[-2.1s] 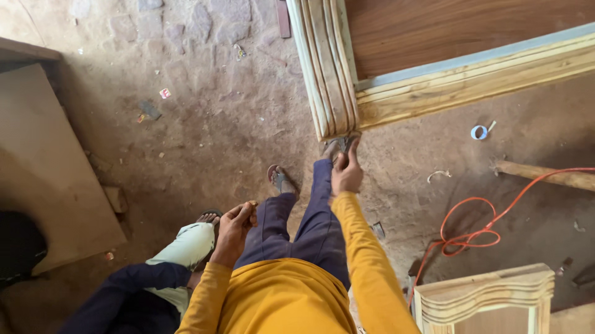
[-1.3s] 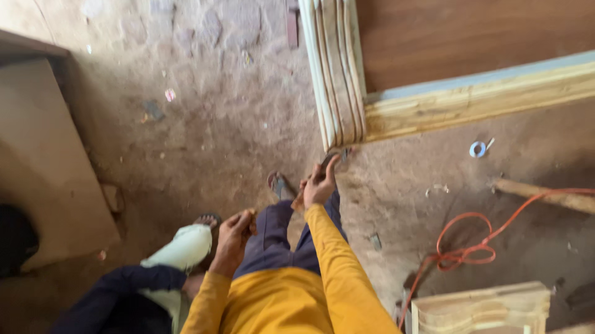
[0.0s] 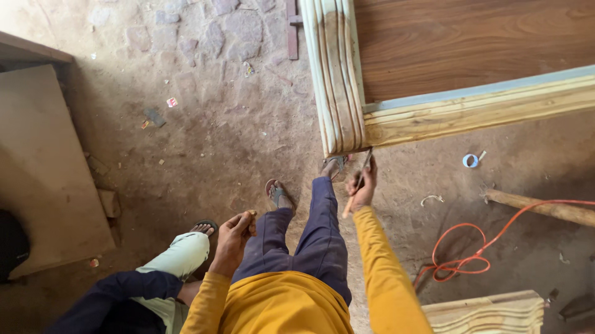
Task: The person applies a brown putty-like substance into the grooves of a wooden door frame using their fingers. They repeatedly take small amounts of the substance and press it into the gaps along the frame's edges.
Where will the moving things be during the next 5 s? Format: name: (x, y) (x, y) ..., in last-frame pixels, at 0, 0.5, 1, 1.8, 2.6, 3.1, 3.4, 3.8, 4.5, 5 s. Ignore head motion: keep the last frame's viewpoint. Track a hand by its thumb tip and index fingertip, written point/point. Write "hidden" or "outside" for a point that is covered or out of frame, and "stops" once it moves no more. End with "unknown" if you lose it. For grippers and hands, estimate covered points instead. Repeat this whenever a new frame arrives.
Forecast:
rusty flat metal scraper blade: (359, 183) (295, 210) (381, 214) (495, 167) (449, 188) (347, 209) (366, 246) (530, 231) (528, 109) (446, 16)
lump of brown putty: (251, 214) (247, 218) (269, 214) (289, 210) (302, 225) (265, 247) (266, 240) (410, 176) (421, 138) (358, 114)
left hand: (246, 214)/(254, 215) (241, 220)/(249, 221) (265, 212)/(272, 212) (286, 210)/(292, 211) (298, 225)/(302, 226) (259, 248)/(266, 247) (262, 242)/(269, 240) (404, 172)/(411, 175) (418, 130)/(422, 135) (348, 103)/(358, 109)
right hand: (364, 167)/(370, 153) (285, 215)/(278, 200) (382, 193)/(382, 179) (500, 146)/(498, 137) (445, 172)/(441, 161) (340, 196)/(338, 184) (360, 220)/(348, 218) (496, 207)/(465, 195) (470, 144)/(454, 126) (435, 47)/(419, 27)

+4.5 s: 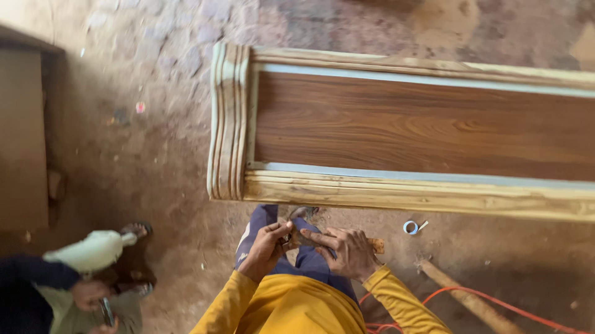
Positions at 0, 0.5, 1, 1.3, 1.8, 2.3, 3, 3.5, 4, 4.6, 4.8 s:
rusty flat metal scraper blade: (337, 243) (318, 147) (329, 105) stops
lump of brown putty: (289, 232) (238, 198) (216, 196) (212, 190) (206, 204) (234, 249) (221, 252) (223, 262) (225, 259) (229, 242) (251, 211)
left hand: (287, 224)/(291, 229) (231, 186)/(239, 194) (205, 186)/(215, 189) (201, 179)/(211, 183) (195, 195)/(206, 198) (223, 240)/(234, 245) (209, 240)/(221, 245) (211, 251)/(223, 255) (212, 248)/(223, 251) (216, 235)/(230, 230) (237, 211)/(249, 203)
right hand: (316, 252)/(306, 233) (314, 153)/(301, 135) (273, 154)/(271, 144) (277, 135)/(274, 133) (267, 131)/(268, 128) (258, 160)/(256, 156) (276, 150)/(270, 142) (272, 155)/(260, 147) (263, 187)/(262, 183) (301, 194)/(293, 187) (306, 176)/(300, 163)

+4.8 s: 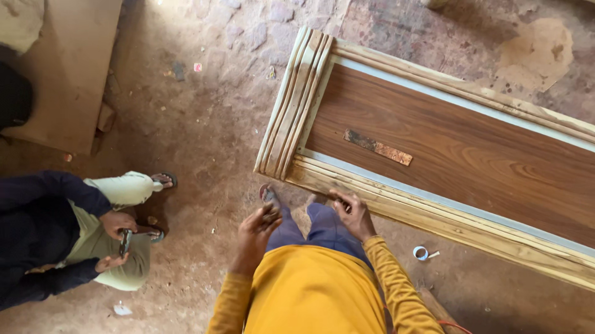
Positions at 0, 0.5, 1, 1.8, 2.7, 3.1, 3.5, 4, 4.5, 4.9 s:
lump of brown putty: (270, 213) (285, 214) (287, 251) (332, 322) (407, 267) (418, 233) (452, 210) (461, 196) (470, 175) (473, 172)
left hand: (257, 210)/(270, 205) (278, 219)/(286, 204) (282, 250)/(290, 243) (331, 321)/(334, 319) (402, 266)/(407, 267) (413, 233)/(417, 232) (450, 210)/(452, 208) (458, 195)/(460, 195) (469, 176)/(470, 175) (473, 172)/(470, 171)
right hand: (332, 200)/(330, 185) (333, 217)/(330, 204) (292, 263)/(294, 250) outside (427, 293)/(434, 281) (445, 250)/(449, 243) (480, 216)/(481, 210) (491, 196)/(491, 187) (496, 169)/(495, 163) (494, 165)/(490, 157)

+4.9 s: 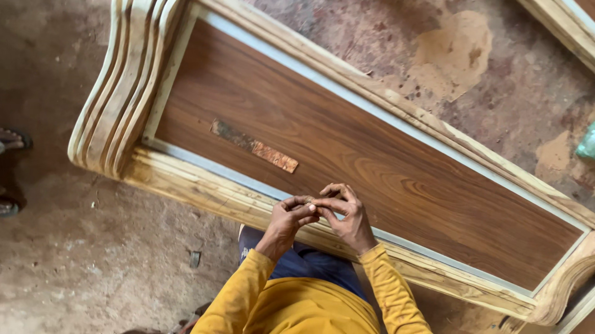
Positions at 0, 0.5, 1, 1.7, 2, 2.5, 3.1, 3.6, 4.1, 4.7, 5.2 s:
lump of brown putty: (313, 204) (302, 206) (265, 194) (205, 211) (201, 210) (210, 217) (212, 195) (239, 192) (215, 196) (193, 195) (187, 189)
left hand: (312, 205)/(312, 202) (300, 207)/(302, 203) (260, 193)/(263, 190) (196, 213)/(200, 211) (193, 210)/(196, 207) (202, 216)/(205, 215) (204, 199)/(212, 192) (235, 192)/(236, 188) (205, 198)/(207, 194) (185, 198)/(190, 197) (178, 192)/(181, 190)
right hand: (319, 209)/(316, 200) (305, 210)/(302, 202) (262, 192)/(261, 185) (200, 154)/(202, 153) (215, 158)/(203, 158) (195, 142)/(179, 138) (225, 155)/(218, 154) (227, 181)/(223, 173) (222, 138)/(218, 140) (214, 128)/(193, 131) (236, 131)/(210, 131)

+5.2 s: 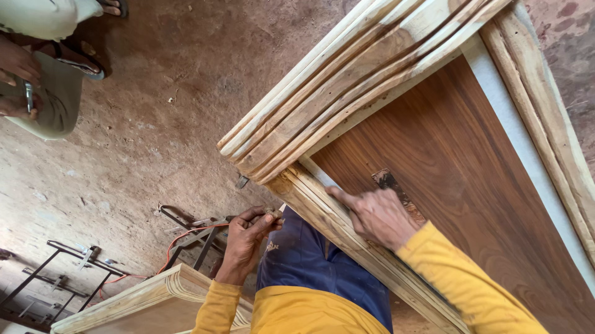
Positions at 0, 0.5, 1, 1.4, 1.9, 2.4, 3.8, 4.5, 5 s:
lump of brown putty: (275, 215) (278, 217) (301, 216) (309, 233) (298, 224) (302, 222) (298, 219) stops
left hand: (268, 216)/(268, 209) (272, 218)/(274, 211) (292, 218)/(296, 209) (307, 235)/(306, 214) (292, 221)/(292, 209) stops
right hand: (358, 204)/(332, 180) (341, 189)/(315, 175) (323, 223)/(316, 207) (316, 241)/(316, 230) (315, 180)/(316, 172) (316, 175)/(315, 168) (369, 221)/(352, 201) (326, 178)/(319, 162) (329, 172)/(320, 152)

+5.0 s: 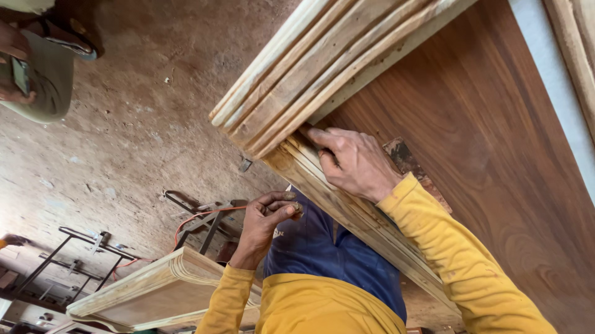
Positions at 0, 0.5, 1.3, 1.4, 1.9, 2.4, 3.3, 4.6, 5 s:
lump of brown putty: (297, 209) (301, 213) (293, 213) (295, 214) (294, 217) (275, 211) (305, 236) stops
left hand: (292, 208)/(292, 197) (296, 210)/(296, 198) (288, 212)/(289, 200) (290, 213)/(290, 200) (289, 216)/(290, 203) (268, 210)/(270, 196) (302, 235)/(302, 222) (302, 232)/(301, 219) (301, 230)/(301, 217)
right hand: (327, 154)/(317, 133) (326, 149)/(307, 134) (361, 183)/(343, 160) (365, 189)/(349, 168) (316, 157)/(302, 135) (336, 171)/(320, 149) (372, 198)/(347, 170) (365, 191)/(343, 169) (388, 207)/(365, 189)

